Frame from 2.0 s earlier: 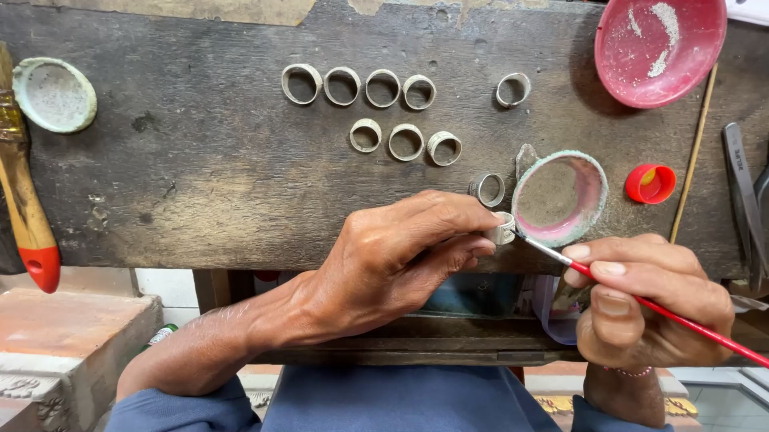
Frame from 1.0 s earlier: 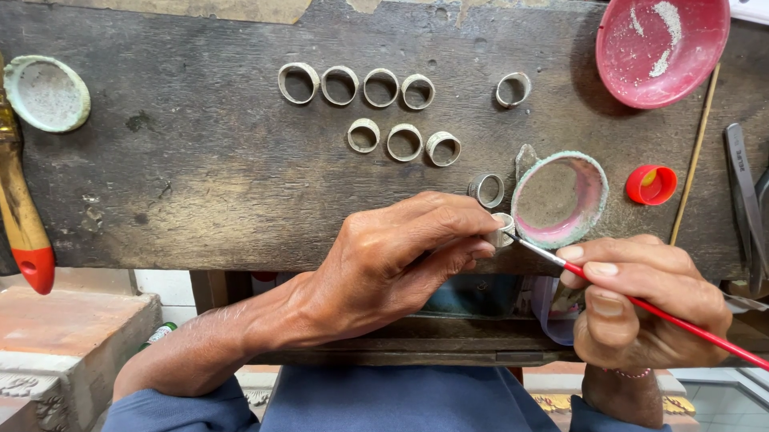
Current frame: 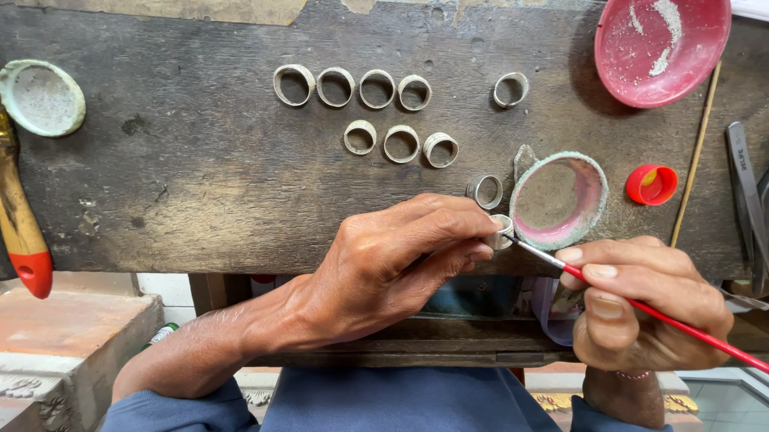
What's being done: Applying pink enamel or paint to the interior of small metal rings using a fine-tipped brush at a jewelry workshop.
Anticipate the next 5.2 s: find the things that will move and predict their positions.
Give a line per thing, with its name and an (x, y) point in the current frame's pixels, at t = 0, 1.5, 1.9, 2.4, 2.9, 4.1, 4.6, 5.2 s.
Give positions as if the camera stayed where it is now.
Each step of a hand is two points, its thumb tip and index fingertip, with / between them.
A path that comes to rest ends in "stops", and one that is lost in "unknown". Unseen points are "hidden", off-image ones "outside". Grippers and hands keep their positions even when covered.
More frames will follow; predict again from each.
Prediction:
patterned silver ring: (501, 232) (502, 231) (502, 232) (509, 239) (519, 262) (512, 243) (513, 234) (512, 233)
thin red-handled paintbrush: (638, 305) (640, 310) (644, 312) (619, 304) (587, 289) (683, 291) (661, 262) (650, 264)
left hand: (478, 251)/(492, 229) (480, 253)/(493, 229) (479, 253)/(492, 229) (478, 258)/(497, 232) (487, 281)/(512, 246) (486, 258)/(499, 233) (489, 249)/(501, 225) (489, 249)/(500, 227)
right hand: (604, 281)/(599, 276) (604, 288)/(603, 280) (611, 288)/(610, 280) (595, 273)/(587, 262) (535, 279)/(552, 254) (674, 290)/(659, 232) (635, 243)/(630, 236) (610, 238)/(603, 232)

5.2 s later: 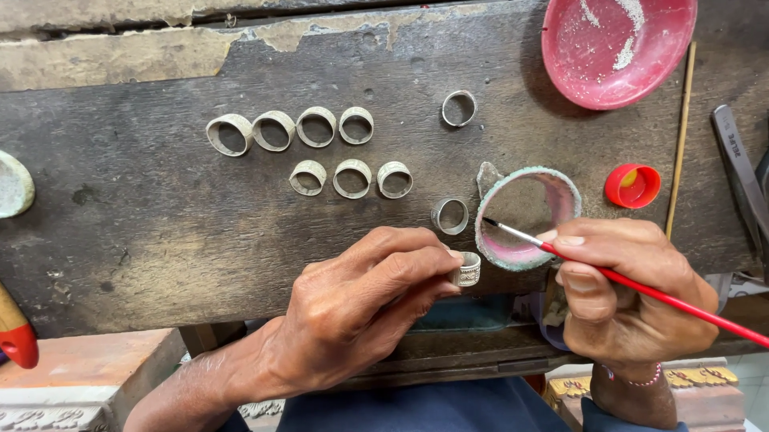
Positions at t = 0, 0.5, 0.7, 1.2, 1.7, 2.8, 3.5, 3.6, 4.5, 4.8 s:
patterned silver ring: (467, 269) (465, 268) (462, 269) (448, 275) (451, 275) (452, 275) (451, 275) (451, 275) (456, 270) (460, 267)
thin red-handled paintbrush: (627, 282) (623, 280) (630, 278) (620, 337) (614, 339) (611, 335) (614, 339) (617, 340) (644, 298) (642, 289)
left hand: (446, 288)/(454, 264) (445, 287)/(453, 261) (444, 286)/(450, 266) (434, 288)/(437, 270) (435, 288)/(437, 273) (438, 290)/(440, 272) (437, 291)/(440, 273) (437, 291)/(440, 273) (438, 287)/(444, 266) (440, 285)/(446, 264)
right hand: (582, 255)/(576, 248) (580, 258)/(576, 248) (608, 264)/(598, 254) (578, 306)/(578, 298) (568, 311)/(566, 298) (569, 307)/(565, 296) (568, 309)/(568, 298) (570, 311)/(571, 298) (600, 265)/(603, 257) (592, 253)/(594, 250)

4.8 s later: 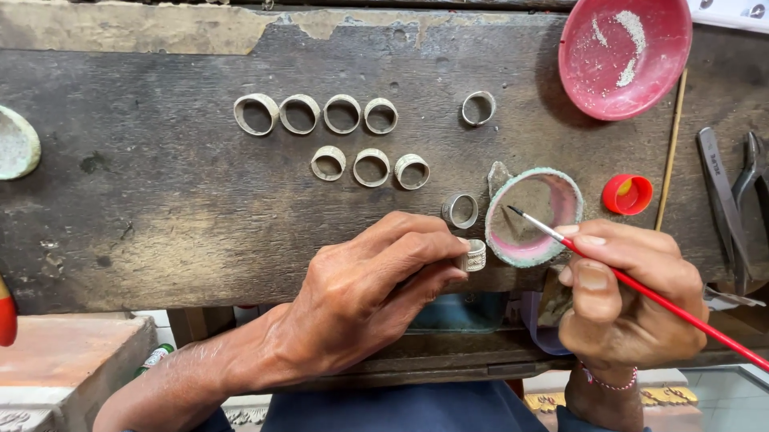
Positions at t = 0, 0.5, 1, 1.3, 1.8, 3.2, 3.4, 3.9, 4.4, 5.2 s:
thin red-handled paintbrush: (638, 286) (631, 284) (638, 284) (624, 315) (620, 323) (617, 317) (620, 321) (619, 320) (640, 288) (636, 280)
right hand: (593, 251)/(594, 249) (587, 249)/(585, 242) (609, 264)/(611, 260) (588, 290)/(592, 281) (575, 293)/(571, 286) (577, 290)/(568, 282) (579, 293)/(574, 287) (578, 286)/(570, 283) (596, 256)/(596, 250) (605, 254)/(603, 252)

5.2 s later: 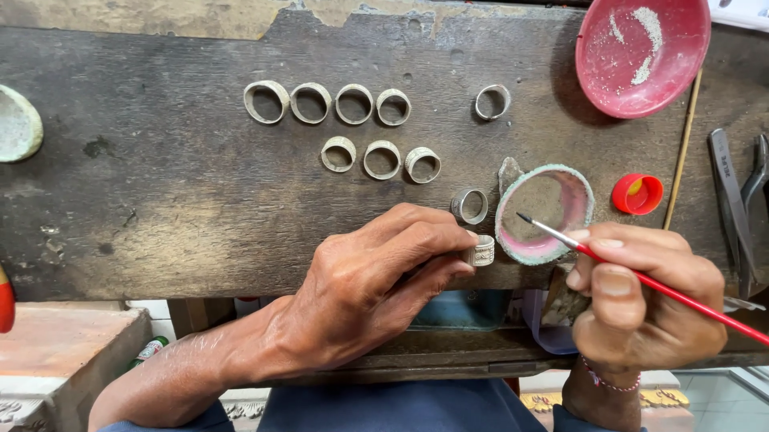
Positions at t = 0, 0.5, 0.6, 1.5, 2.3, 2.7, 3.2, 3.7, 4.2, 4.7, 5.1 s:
thin red-handled paintbrush: (644, 280) (637, 319) (632, 318) (628, 320) (646, 297) (645, 283) (644, 278) (632, 322) stops
right hand: (613, 254)/(611, 251) (595, 293)/(586, 282) (592, 290)/(584, 283) (591, 290)/(583, 283) (611, 270)/(610, 262) (601, 247)/(604, 244) (606, 254)/(606, 247) (594, 295)/(595, 286) (587, 292)/(580, 284) (588, 294)/(583, 286) (584, 294)/(577, 285)

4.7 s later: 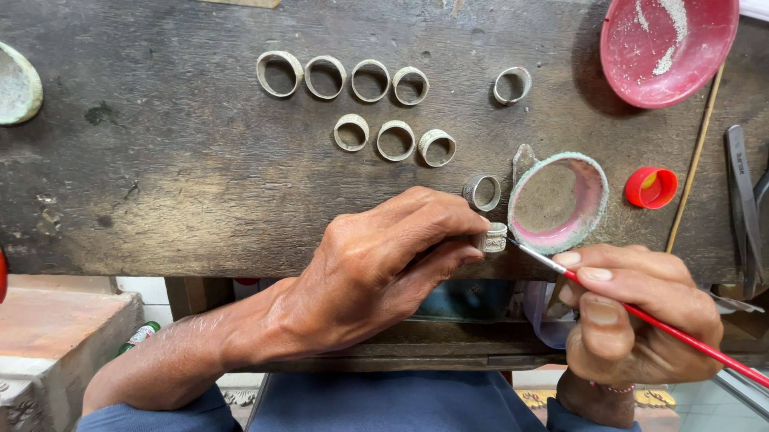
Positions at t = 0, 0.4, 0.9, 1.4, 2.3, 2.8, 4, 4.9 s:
thin red-handled paintbrush: (642, 316) (640, 314) (642, 315) (641, 316) (658, 277) (655, 277) (646, 314) (643, 313)
right hand: (601, 284)/(596, 276) (597, 284)/(590, 275) (603, 284)/(595, 275) (596, 282)/(595, 279) (609, 240)/(611, 235) (612, 247)/(612, 238) (605, 281)/(600, 273) (603, 284)/(600, 276)

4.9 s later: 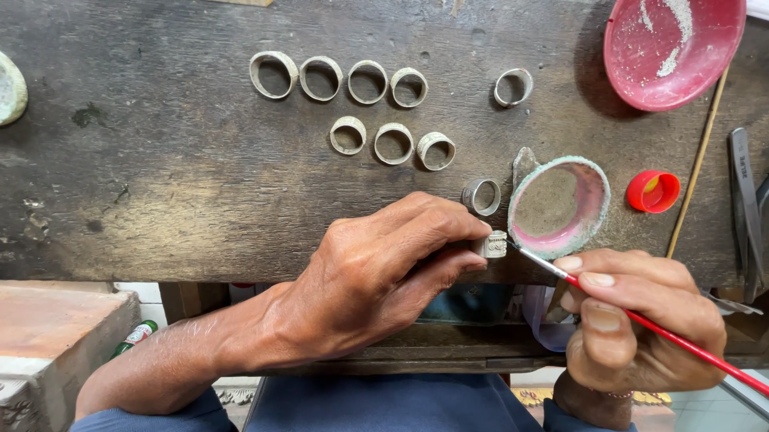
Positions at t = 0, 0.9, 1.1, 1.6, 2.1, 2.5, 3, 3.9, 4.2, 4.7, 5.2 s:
thin red-handled paintbrush: (643, 322) (665, 286) (661, 283) (658, 281) (657, 284) (652, 304) (639, 320) (634, 320) (630, 319) (632, 319) (639, 326)
right hand: (602, 291)/(599, 283) (635, 263)/(634, 253) (625, 251)/(618, 248) (607, 243)/(609, 239) (614, 249)/(612, 246) (625, 283)/(627, 274) (604, 289)/(598, 283) (597, 292)/(595, 284) (596, 292)/(591, 283) (599, 291)/(593, 285) (610, 297)/(607, 288)

